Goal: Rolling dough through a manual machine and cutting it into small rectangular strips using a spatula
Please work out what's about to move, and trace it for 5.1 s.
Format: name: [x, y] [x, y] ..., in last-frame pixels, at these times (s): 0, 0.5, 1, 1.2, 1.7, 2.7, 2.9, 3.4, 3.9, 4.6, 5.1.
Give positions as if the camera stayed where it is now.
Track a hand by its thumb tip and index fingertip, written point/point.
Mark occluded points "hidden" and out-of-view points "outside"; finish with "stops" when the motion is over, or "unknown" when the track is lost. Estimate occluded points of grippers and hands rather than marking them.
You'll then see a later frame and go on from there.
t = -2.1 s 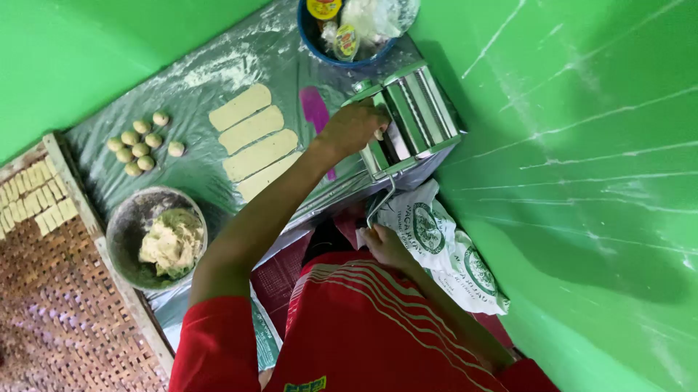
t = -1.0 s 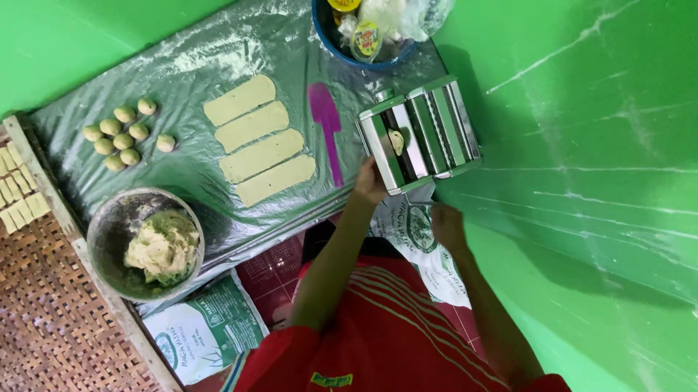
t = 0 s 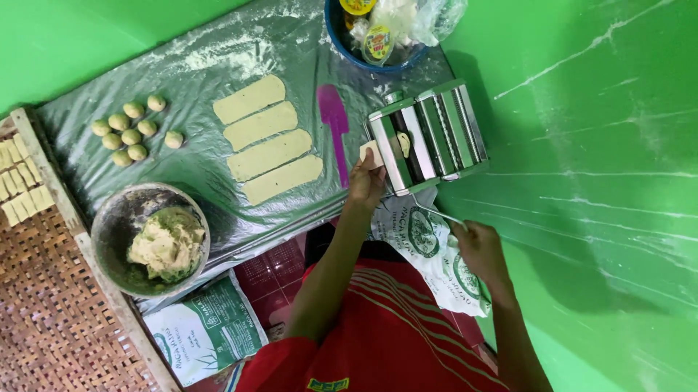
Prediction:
pale yellow dough sheet: [376, 152] [374, 157] [362, 159] [356, 163] [356, 166] [352, 172] [346, 178] [324, 205] [305, 201] [302, 197] [292, 200]
metal crank with orange handle: [449, 219] [418, 213] [401, 228] [423, 231] [444, 212] [408, 223] stops
left hand: [368, 149]/[374, 151] [361, 155]/[368, 154] [344, 160]/[348, 159] [335, 163]/[341, 163] [330, 170]/[335, 169] [323, 179]/[329, 175] [322, 183]/[329, 178] [290, 216]/[298, 210] [266, 214]/[272, 214] [265, 208]/[266, 210] [326, 193]/[328, 181]
right hand: [454, 229]/[460, 250] [407, 214]/[410, 235] [395, 242]/[400, 268] [426, 245]/[430, 267] [442, 217]/[450, 236] [392, 228]/[405, 214] [413, 226]/[422, 217] [355, 186]/[348, 188] [341, 182]/[341, 180] [340, 175]/[340, 173] [334, 192]/[336, 180]

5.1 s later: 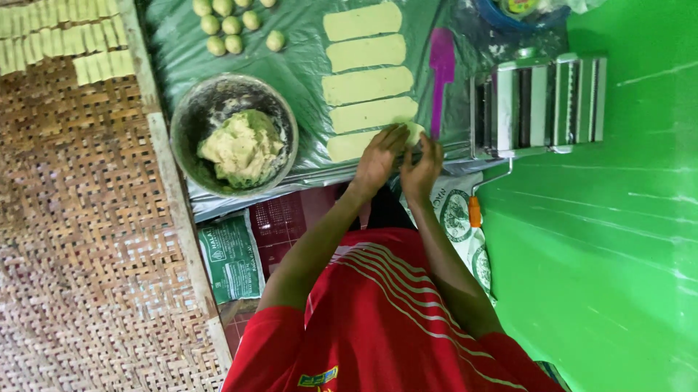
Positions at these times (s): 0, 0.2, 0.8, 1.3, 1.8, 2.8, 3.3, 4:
magenta plastic spatula: [441, 74] [441, 74] [441, 74] [441, 74] [441, 74] [441, 74] [453, 82] [418, 148]
left hand: [403, 146]/[410, 134] [408, 145]/[412, 131] [401, 134]/[405, 124] [410, 142]/[410, 125] [418, 139]/[410, 125] [409, 144]/[413, 134] stops
right hand: [410, 148]/[419, 135] [411, 146]/[416, 136] [418, 139]/[419, 123] [422, 137]/[415, 126] [421, 147]/[420, 126] [421, 130]/[423, 129] [441, 123]/[455, 113] [417, 185]/[416, 185]

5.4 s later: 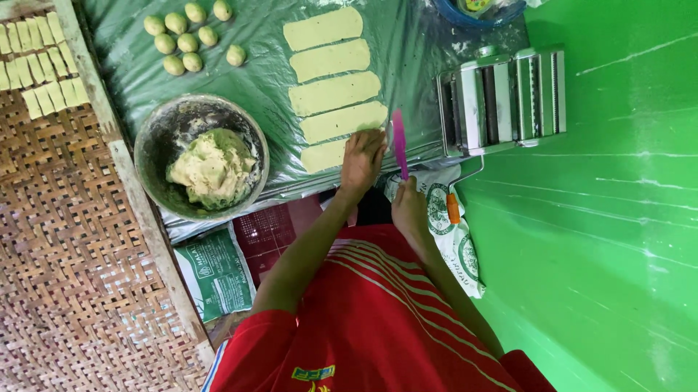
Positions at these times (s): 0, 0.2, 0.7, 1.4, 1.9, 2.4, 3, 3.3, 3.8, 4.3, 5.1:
magenta plastic spatula: [400, 148] [415, 148] [424, 155] [373, 138] [337, 140] [313, 146] [315, 145] [316, 147] [304, 179] stops
small triangular dough scrap: [390, 131] [390, 131] [339, 164] [250, 221] [165, 186] hidden hidden hidden hidden hidden hidden
left hand: [386, 145]/[384, 134] [382, 142]/[387, 135] [401, 136]/[400, 131] [245, 220]/[248, 212] [179, 184]/[164, 178] [204, 166]/[195, 153] [203, 172]/[205, 164] [197, 170]/[189, 148] [187, 178]/[173, 146] [296, 185]/[300, 177] [297, 166]/[295, 156]
right hand: [398, 186]/[398, 187] [413, 185]/[406, 188] [425, 192]/[416, 198] [390, 171]/[383, 178] [355, 176]/[350, 181] [331, 183]/[328, 188] [332, 185]/[328, 189] [332, 188]/[328, 192] [322, 209]/[321, 207] [316, 213]/[316, 205] [315, 213]/[316, 210]

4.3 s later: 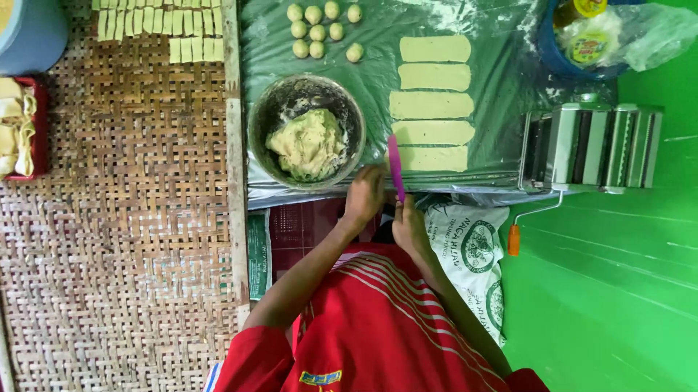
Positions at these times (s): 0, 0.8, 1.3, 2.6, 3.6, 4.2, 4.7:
left hand: [382, 176]/[387, 171] [386, 160]/[385, 152] [388, 157]/[387, 154] [301, 141]/[298, 133] [315, 157]/[313, 130] [393, 168]/[394, 155] [394, 164]/[394, 150]
right hand: [397, 205]/[396, 198] [397, 205]/[394, 204] [393, 208]/[388, 208] [406, 208]/[397, 211] [405, 208]/[404, 201] [401, 206]/[399, 214] [401, 204]/[400, 213]

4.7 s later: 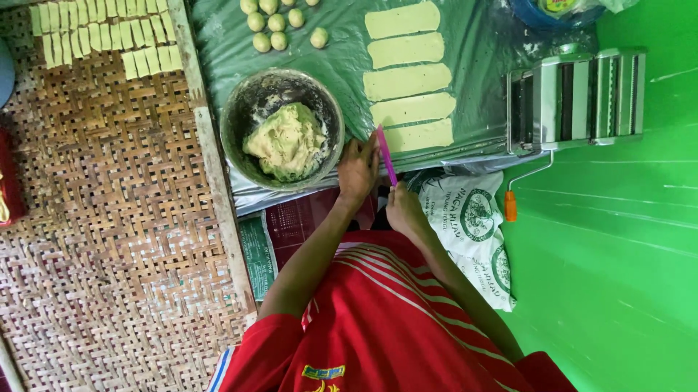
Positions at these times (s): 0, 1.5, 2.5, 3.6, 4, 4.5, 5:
magenta plastic spatula: [386, 157] [400, 170] [394, 156] [393, 155] [394, 160] [393, 163] [399, 166]
right hand: [389, 191]/[389, 199] [402, 200]/[400, 211] [394, 188]/[395, 198] [395, 190]/[393, 199] [395, 194]/[392, 204] [393, 198]/[392, 207] [402, 201]/[400, 211]

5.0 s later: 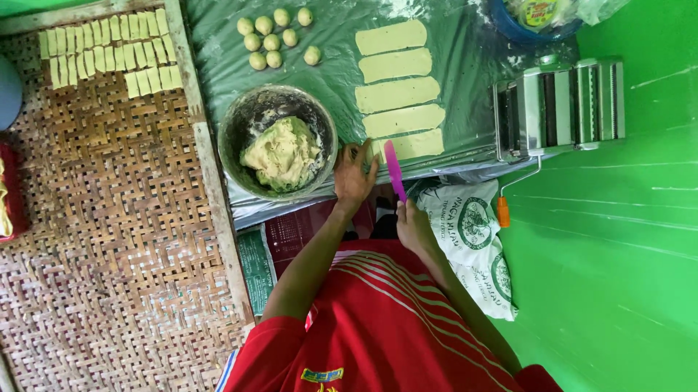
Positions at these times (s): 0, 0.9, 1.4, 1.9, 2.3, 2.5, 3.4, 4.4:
magenta plastic spatula: [395, 172] [387, 163] [395, 162] [395, 161] [393, 160] [393, 162] [397, 168] [403, 159]
left hand: [377, 157]/[370, 140] [378, 157]/[370, 141] [387, 162]/[381, 142] [386, 163]/[387, 146] [386, 163]/[386, 147] [386, 163]/[386, 146] [380, 159]/[376, 143] [397, 156]/[391, 136]
right hand: [399, 206]/[398, 216] [390, 195]/[389, 206] [397, 197]/[398, 206] [397, 194]/[399, 205] [393, 193]/[394, 203] [392, 195]/[393, 205] [398, 201]/[396, 211] [405, 194]/[406, 189]

